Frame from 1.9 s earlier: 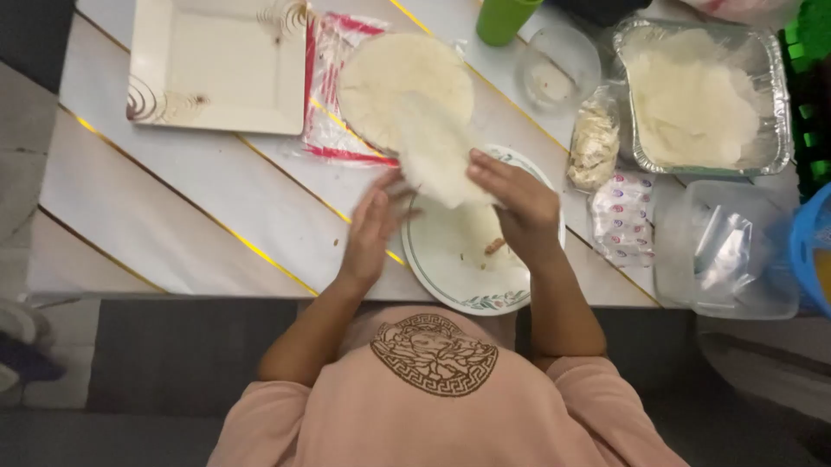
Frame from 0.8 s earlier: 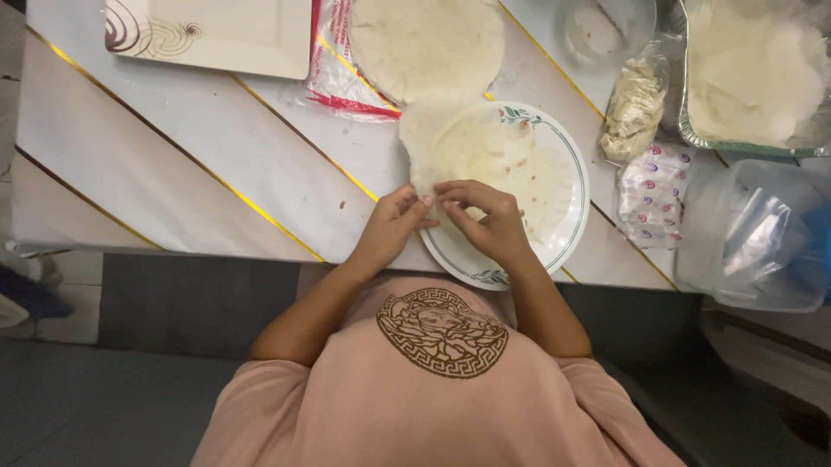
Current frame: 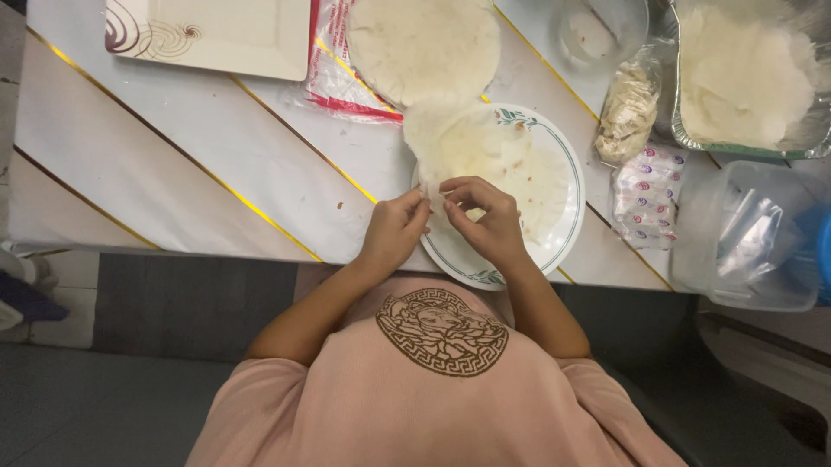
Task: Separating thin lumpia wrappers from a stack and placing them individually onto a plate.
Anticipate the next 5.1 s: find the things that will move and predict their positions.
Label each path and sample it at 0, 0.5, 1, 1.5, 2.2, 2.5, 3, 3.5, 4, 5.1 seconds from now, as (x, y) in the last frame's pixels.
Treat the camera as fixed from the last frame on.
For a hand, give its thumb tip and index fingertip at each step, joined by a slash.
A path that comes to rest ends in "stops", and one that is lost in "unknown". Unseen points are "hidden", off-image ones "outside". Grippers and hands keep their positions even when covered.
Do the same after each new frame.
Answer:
thin round lumpia wrappers stuck together: (448, 149) (446, 157) (441, 162) (437, 178) (445, 195) (439, 189) (439, 189) (437, 192) (441, 196) (454, 196)
left hand: (427, 204)/(434, 204) (429, 208)/(440, 200) (428, 203)/(428, 173) (425, 193)/(434, 195) (438, 200)/(437, 208) (447, 206)/(437, 195) (439, 200)/(435, 200) (436, 195)/(430, 199) (425, 192)/(419, 195) (435, 191)/(436, 196)
right hand: (444, 202)/(445, 204) (434, 205)/(445, 176) (443, 197)/(447, 197) (466, 190)/(463, 192) (467, 193)/(465, 198) (454, 201)/(453, 194) (453, 206)/(452, 191) (453, 210)/(448, 196) (459, 198)/(458, 207) (470, 196)/(467, 199)

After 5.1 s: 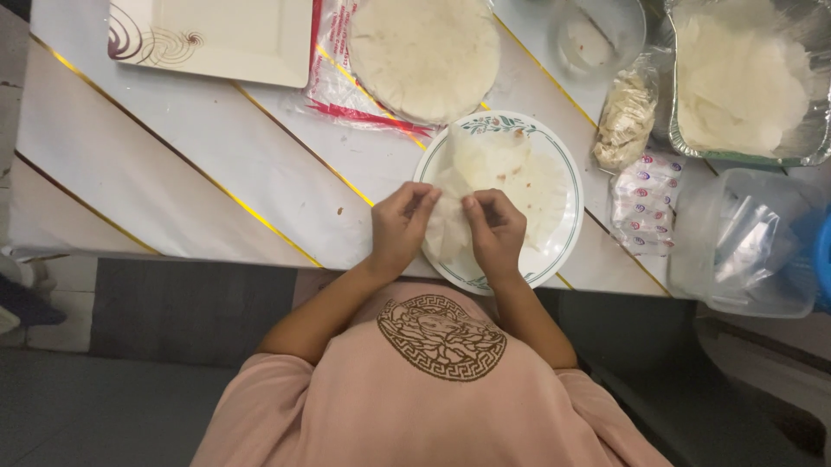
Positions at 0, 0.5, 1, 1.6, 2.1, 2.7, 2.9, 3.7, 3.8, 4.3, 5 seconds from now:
thin round lumpia wrappers stuck together: (453, 197) (458, 206) (457, 214) (446, 199) (444, 210) (446, 207) (447, 207) (448, 196) (449, 203) (447, 219) (441, 181)
left hand: (435, 192)/(435, 197) (438, 203)/(440, 210) (431, 189)/(437, 202) (442, 208)/(441, 226) (442, 200)/(439, 203) (447, 207)/(444, 212) (442, 205)/(439, 212) (456, 212)/(450, 206) (449, 208)/(448, 207) (432, 188)/(434, 188) (446, 202)/(440, 212)
right hand: (469, 197)/(466, 200) (477, 189)/(470, 204) (491, 192)/(481, 202) (462, 199)/(460, 189) (465, 196)/(462, 196) (463, 200)/(463, 201) (466, 196)/(466, 198) (464, 201)/(462, 205) (469, 197)/(468, 199) (461, 202)/(469, 201) (469, 210)/(467, 198)

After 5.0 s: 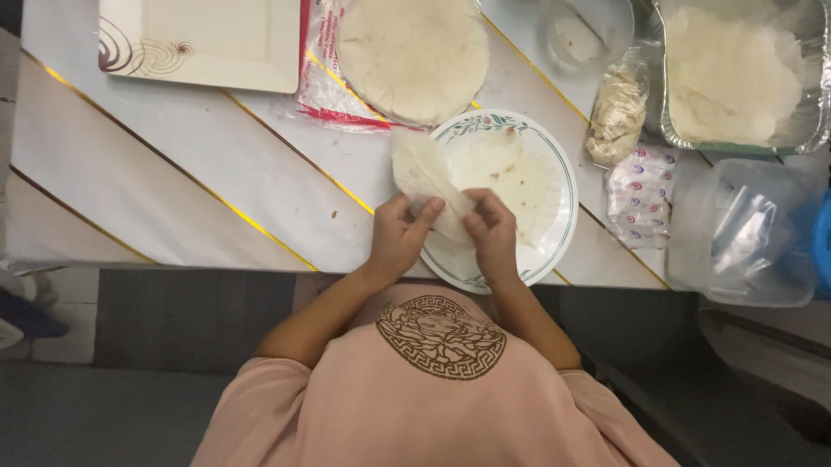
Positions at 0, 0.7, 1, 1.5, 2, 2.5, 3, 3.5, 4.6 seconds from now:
thin round lumpia wrappers stuck together: (431, 182) (434, 179) (439, 185) (430, 179) (431, 174) (421, 180) (413, 180) (421, 190) (406, 190)
single thin lumpia wrapper: hidden hidden hidden (476, 199) (472, 209) (476, 210) (466, 197) (490, 211) (463, 220)
left hand: (437, 202)/(432, 212) (441, 202)/(441, 215) (410, 190)/(416, 192) (448, 218)/(431, 187) (422, 199)/(420, 192) (445, 209)/(427, 200) (446, 206)/(431, 202) (414, 199)/(413, 197) (417, 209)/(419, 196)
right hand: (460, 209)/(458, 198) (456, 206)/(461, 222) (478, 181)/(473, 183) (481, 191)/(480, 176) (482, 183)/(474, 191) (488, 177)/(479, 174) (457, 187)/(455, 186) (509, 177)/(504, 192) (464, 203)/(455, 203)

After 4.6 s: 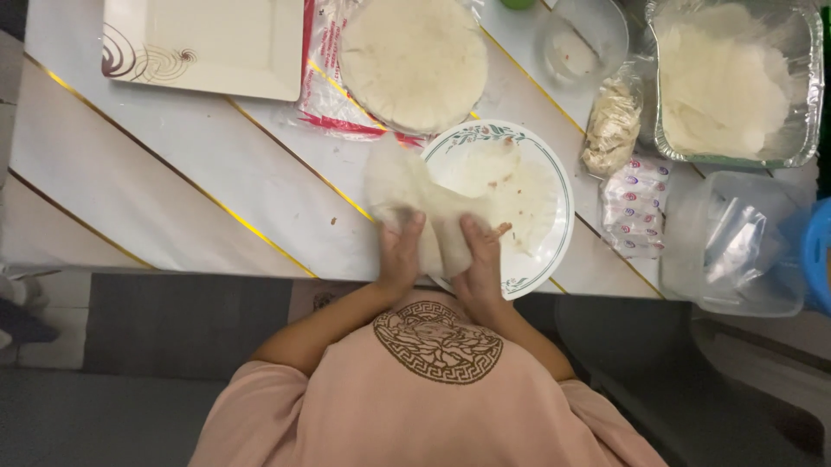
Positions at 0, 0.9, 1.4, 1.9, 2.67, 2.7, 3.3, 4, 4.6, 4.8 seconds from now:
thin round lumpia wrappers stuck together: (405, 197) (418, 201) (420, 199) (418, 203) (412, 216) (412, 216) (407, 214) (464, 211) stops
single thin lumpia wrapper: (461, 227) (492, 210) (524, 211) (532, 211) (544, 217) (544, 217) (549, 226) (562, 231) (482, 204) (479, 199)
left hand: (416, 216)/(418, 203) (401, 217)/(402, 205) (386, 199)/(387, 226) (371, 189)/(382, 212) (360, 201)/(363, 229) (360, 201)/(362, 229) (348, 211)/(340, 238) (440, 185)/(427, 139) (450, 188)/(445, 180) (447, 192)/(443, 189)
right hand: (462, 211)/(454, 210) (524, 188)/(511, 192) (582, 181)/(562, 184) (607, 185)/(588, 187) (632, 192)/(611, 192) (633, 192)/(612, 193) (654, 197)/(629, 196) (617, 213)/(613, 219) (523, 233)/(512, 200) (492, 221)/(498, 202)

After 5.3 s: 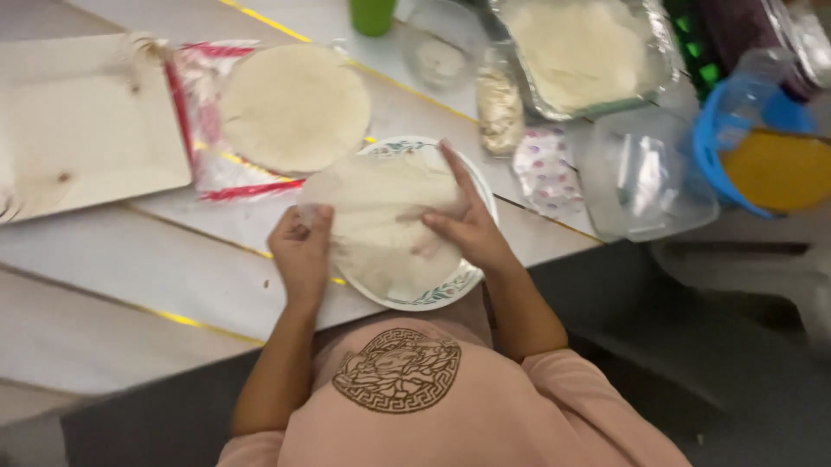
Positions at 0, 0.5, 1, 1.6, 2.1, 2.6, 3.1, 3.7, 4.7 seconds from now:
thin round lumpia wrappers stuck together: (379, 231) (379, 231) (379, 231) (379, 231) (376, 237) (384, 127) (341, 200) (358, 214) (346, 189)
single thin lumpia wrapper: (383, 221) (455, 202) (566, 34) (563, 58) stops
left hand: (325, 208)/(323, 210) (308, 201)/(309, 206) (306, 201)/(307, 212) (333, 209)/(322, 202) (328, 208)/(324, 206) (274, 210)/(311, 197) (323, 240)/(320, 214) (290, 228)/(297, 195) (345, 245)/(338, 220)
right hand: (416, 226)/(444, 145) (479, 188)/(461, 156) (586, 67)/(596, 21) (451, 138)/(447, 113) (408, 216)/(403, 195) (423, 175)/(433, 181) (347, 256)/(342, 235) (421, 178)/(422, 173) (336, 245)/(339, 232)

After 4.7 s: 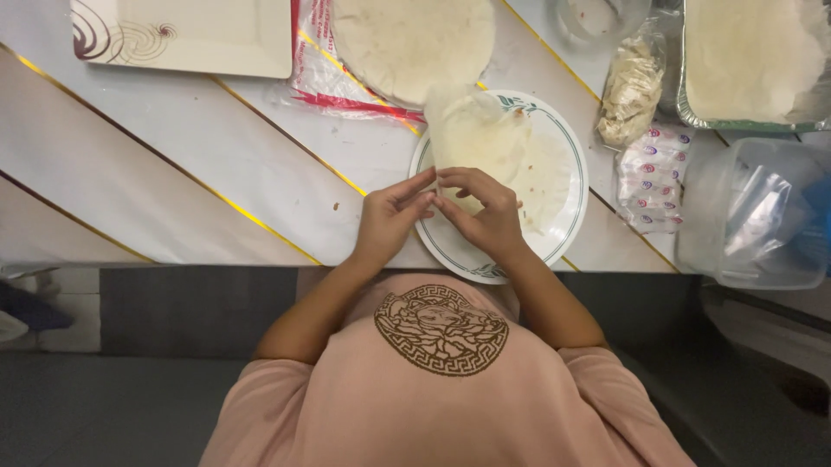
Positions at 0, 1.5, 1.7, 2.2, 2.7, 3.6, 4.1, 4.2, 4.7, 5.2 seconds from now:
thin round lumpia wrappers stuck together: (465, 140) (446, 157) (452, 160) (447, 176) (437, 182) (456, 206) (468, 211) stops
left hand: (433, 198)/(432, 168) (434, 194)/(432, 190) (429, 193)/(428, 191) (435, 187)/(431, 207) (449, 205)/(427, 223) (437, 187)/(427, 208) (421, 191)/(425, 217) (416, 182)/(422, 211) (457, 177)/(454, 190) (423, 159)/(431, 174)
right hand: (431, 198)/(439, 184) (453, 195)/(457, 174) (461, 178)/(461, 181) (476, 187)/(472, 200) (449, 199)/(448, 208) (471, 217)/(484, 186) (518, 181)/(504, 205) (512, 185)/(498, 205) (496, 193)/(501, 170) (511, 181)/(510, 195)

